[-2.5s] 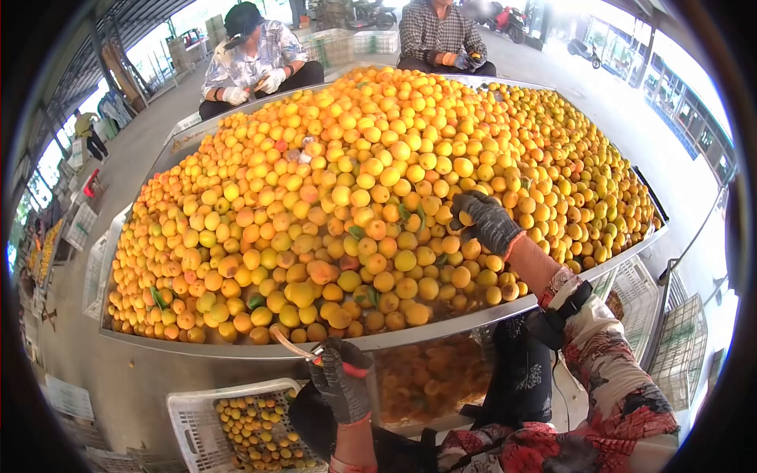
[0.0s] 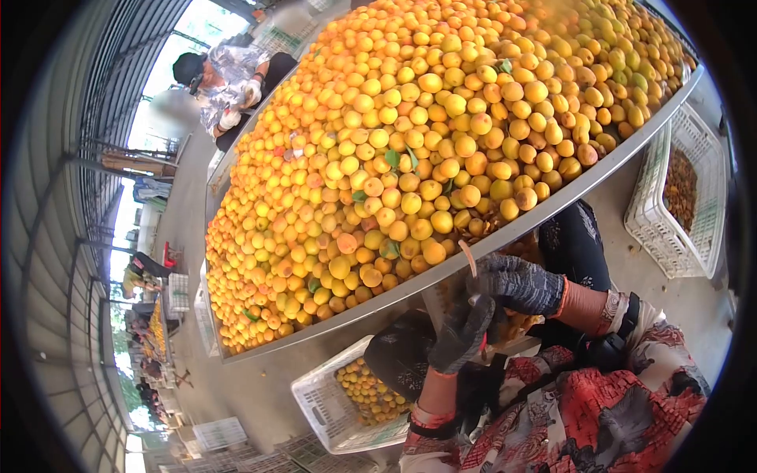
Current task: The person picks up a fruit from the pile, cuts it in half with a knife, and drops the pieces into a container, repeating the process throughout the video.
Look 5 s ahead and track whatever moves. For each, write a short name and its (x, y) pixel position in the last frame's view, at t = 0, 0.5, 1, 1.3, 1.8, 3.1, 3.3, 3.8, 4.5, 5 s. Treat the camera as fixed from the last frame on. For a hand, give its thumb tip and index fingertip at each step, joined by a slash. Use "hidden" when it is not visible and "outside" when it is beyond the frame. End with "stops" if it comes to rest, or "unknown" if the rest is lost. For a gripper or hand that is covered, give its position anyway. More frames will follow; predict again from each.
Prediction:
red-handled curved knife: (475, 281) (535, 221) (479, 233) (436, 276) (432, 285) hidden hidden hidden (446, 295) (461, 282)
orange apricot: (434, 252) (432, 246) (406, 266) (399, 283) (409, 294) (413, 286) (422, 282) (424, 282) (409, 278) (448, 301)
left hand: (480, 314)/(480, 296) (450, 246)/(422, 240) (391, 275)/(394, 246) (390, 304)/(395, 264) (410, 315)/(400, 275) (424, 296)/(405, 277) (416, 299)/(411, 280) (423, 293)/(413, 278) (407, 288)/(419, 279) (422, 297)/(438, 279)
right hand: (483, 306)/(468, 290) (527, 211)/(520, 224) (493, 270)/(475, 246) (465, 317)/(444, 289) (456, 323)/(441, 292) (466, 321)/(445, 295) (464, 305)/(443, 288) (466, 309)/(449, 292) (476, 316)/(452, 307) (448, 325)/(436, 285)

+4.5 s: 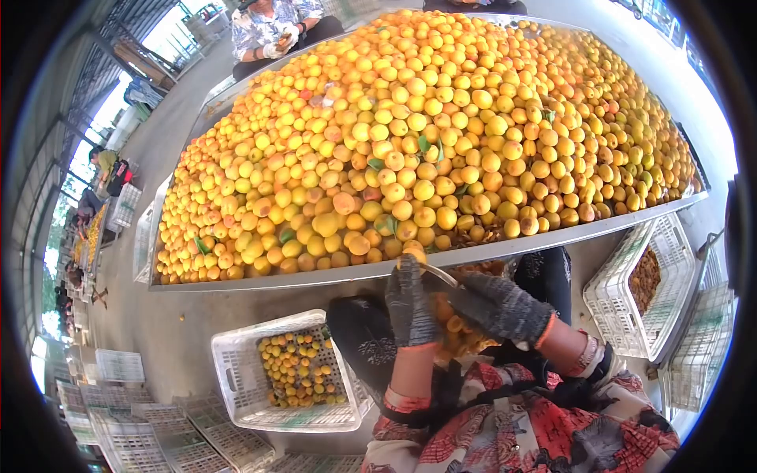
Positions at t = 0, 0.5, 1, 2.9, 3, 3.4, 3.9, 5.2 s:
red-handled curved knife: (447, 279) (473, 268) (495, 264) (482, 145) (479, 137) (438, 172) (465, 187) (445, 217)
orange apricot: (413, 253) (451, 285) (417, 289) (437, 219) (427, 214) (412, 211) hidden hidden
yellow-green apricot: hidden hidden hidden hidden hidden hidden (398, 208) (404, 231)
left hand: (412, 260)/(418, 258) (427, 272)/(440, 264) (431, 293)/(420, 267) (424, 195)/(440, 204) (410, 191)/(422, 203) (401, 199)/(406, 199) (389, 208)/(391, 201) (393, 235)/(406, 221)
right hand: (468, 309)/(451, 292) (446, 307)/(449, 263) (476, 294)/(469, 255) (469, 145)/(461, 133) (468, 139)/(460, 129) (429, 179)/(424, 172) (458, 201)/(459, 185) (458, 239)/(460, 200)

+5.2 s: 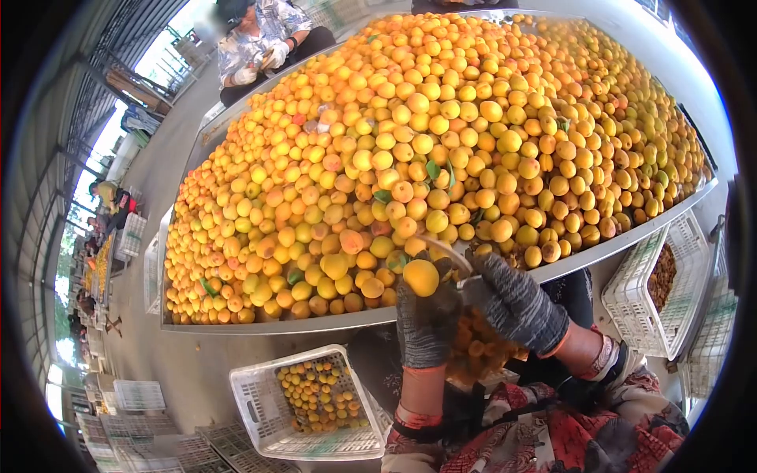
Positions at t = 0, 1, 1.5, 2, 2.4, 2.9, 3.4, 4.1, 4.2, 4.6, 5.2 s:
red-handled curved knife: (465, 267) (456, 266) (457, 266) (455, 271) (450, 264) (454, 263) (448, 269) (446, 266) (444, 271) (446, 275) (504, 259)
yellow-green apricot: (420, 278) (438, 269) (437, 262) (442, 263) (440, 263) (443, 262) (438, 265) (438, 265) (435, 265) (439, 268) (430, 278)
left hand: (408, 286)/(421, 264) (436, 278)/(430, 254) (432, 269)/(432, 252) (435, 270)/(436, 263) (435, 269)/(437, 263) (439, 272)/(436, 261) (436, 267)/(430, 259) (433, 267)/(436, 261) (426, 262)/(437, 255) (430, 268)/(438, 262) (414, 273)/(431, 263)
right hand: (480, 291)/(481, 245) (478, 299)/(460, 274) (476, 305)/(462, 278) (474, 308)/(464, 276) (468, 306)/(463, 269) (468, 301)/(463, 265) (466, 307)/(453, 279) (466, 308)/(452, 279) (464, 310)/(450, 283) (466, 313)/(453, 288) (497, 300)/(481, 270)

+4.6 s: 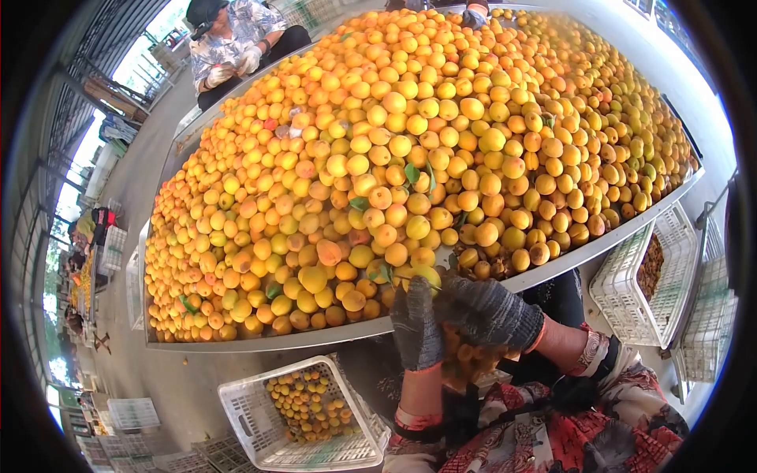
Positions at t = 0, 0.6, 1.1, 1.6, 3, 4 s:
red-handled curved knife: (431, 286) (493, 271) (466, 272) (493, 245) (489, 271) (494, 238)
yellow-green apricot: (422, 279) (414, 290) (448, 292) (436, 286) (423, 284) (430, 283)
left hand: (413, 281)/(421, 272) (397, 287)/(414, 274) (427, 290)/(431, 277) (432, 290)/(417, 279) (428, 294)/(427, 273) (428, 281)/(414, 268)
right hand: (453, 324)/(438, 300) (487, 315)/(469, 283) (444, 317)/(439, 274) (476, 257)/(459, 244) (470, 275)/(458, 265) (445, 253)/(441, 222)

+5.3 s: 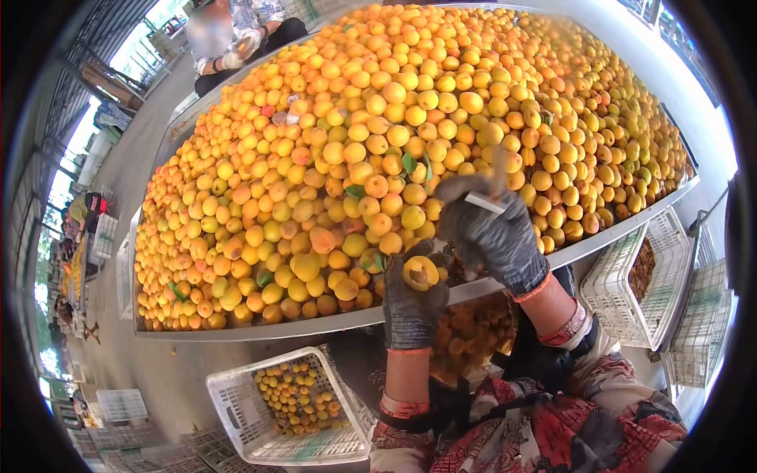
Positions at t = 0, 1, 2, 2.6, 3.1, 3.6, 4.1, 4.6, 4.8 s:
red-handled curved knife: (492, 196) (459, 250) hidden (445, 225) (439, 259) (427, 269) (422, 262) (418, 261) (425, 262)
left hand: (431, 273)/(421, 250) (397, 261)/(411, 250) (462, 306)/(465, 290) (397, 263)/(400, 243) (378, 266)/(396, 243) (398, 270)/(395, 248) (407, 268)/(404, 247) (410, 268)/(400, 251) (402, 265)/(406, 250)
right hand: (466, 210)/(449, 194) (443, 281)/(433, 253) (465, 199)/(463, 185) (430, 240)/(423, 218) (451, 283)/(437, 247) (445, 302)/(438, 266) (440, 296)/(427, 261) (442, 303)/(426, 276) (447, 308)/(431, 272)

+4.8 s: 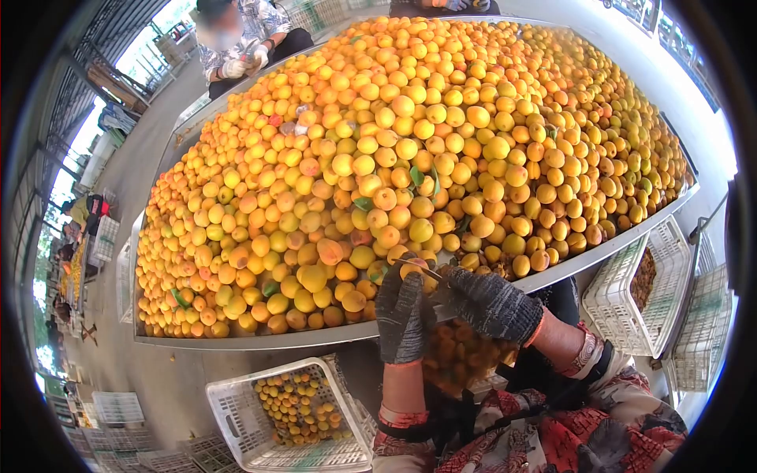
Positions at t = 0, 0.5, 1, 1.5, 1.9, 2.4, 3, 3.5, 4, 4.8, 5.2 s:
red-handled curved knife: (433, 274) (437, 269) (429, 271) (500, 225) (524, 253) stops
small orange apricot: (414, 271) (425, 266) (422, 265) (389, 278) (395, 277) (398, 276) (396, 277) (417, 285) (392, 309) hidden hidden
handful of apricots: hidden hidden hidden hidden hidden hidden (419, 197) (431, 209) (376, 278) (268, 452) hidden
green leaves: hidden hidden hidden hidden (410, 183) (410, 183) (406, 201) (404, 203) (300, 339) (216, 385) (299, 252)
left hand: (411, 277)/(415, 262) (423, 275)/(422, 263) (420, 277)/(424, 271) (387, 280)/(394, 270) (394, 281)/(396, 270) (400, 281)/(402, 267) (392, 282)/(397, 267) (425, 294)/(415, 275) (406, 315)/(405, 301) (427, 315)/(420, 304) (415, 311)/(416, 302)
right hand: (455, 319)/(440, 284) (460, 309)/(442, 289) (446, 316)/(434, 289) (504, 261)/(499, 241) (412, 198)/(416, 175) (453, 158)/(444, 138) (431, 200)/(423, 178) (422, 196)/(420, 191) (390, 246)/(380, 233) (278, 348)/(261, 316) (349, 243)/(348, 212)

